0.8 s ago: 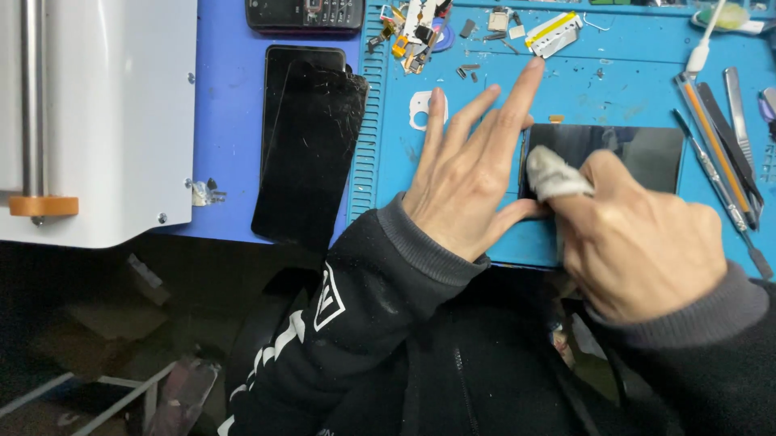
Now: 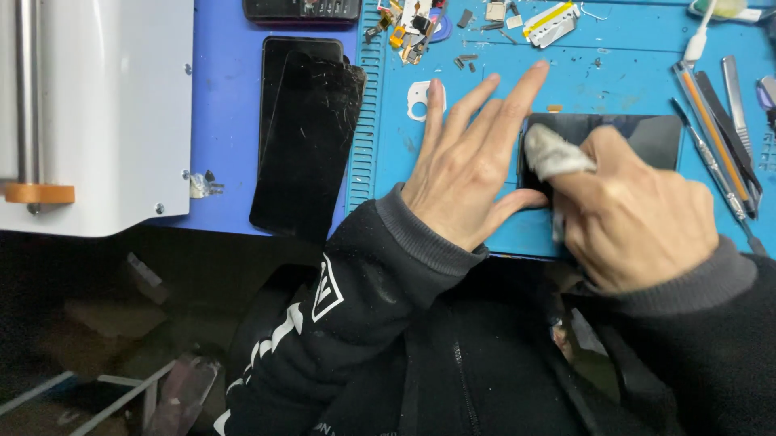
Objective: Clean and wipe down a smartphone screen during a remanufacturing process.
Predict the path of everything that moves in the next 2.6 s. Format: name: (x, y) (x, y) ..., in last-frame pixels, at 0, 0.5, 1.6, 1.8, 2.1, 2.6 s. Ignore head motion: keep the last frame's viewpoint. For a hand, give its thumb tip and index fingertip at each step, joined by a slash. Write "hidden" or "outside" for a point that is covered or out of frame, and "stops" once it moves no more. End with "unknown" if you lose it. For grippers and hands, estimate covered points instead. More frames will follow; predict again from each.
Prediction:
white cleaning cloth: (554, 155) (553, 139) (548, 140) (550, 171) (552, 176) (610, 183)
left hand: (535, 206)/(528, 65) (538, 204)/(538, 83) (536, 203)/(535, 86) (528, 201)/(539, 87) stops
right hand: (569, 197)/(561, 173) (563, 172)/(561, 161) (562, 174)/(557, 162) (573, 198)/(551, 188) (574, 204)/(554, 189) (625, 208)/(604, 187)

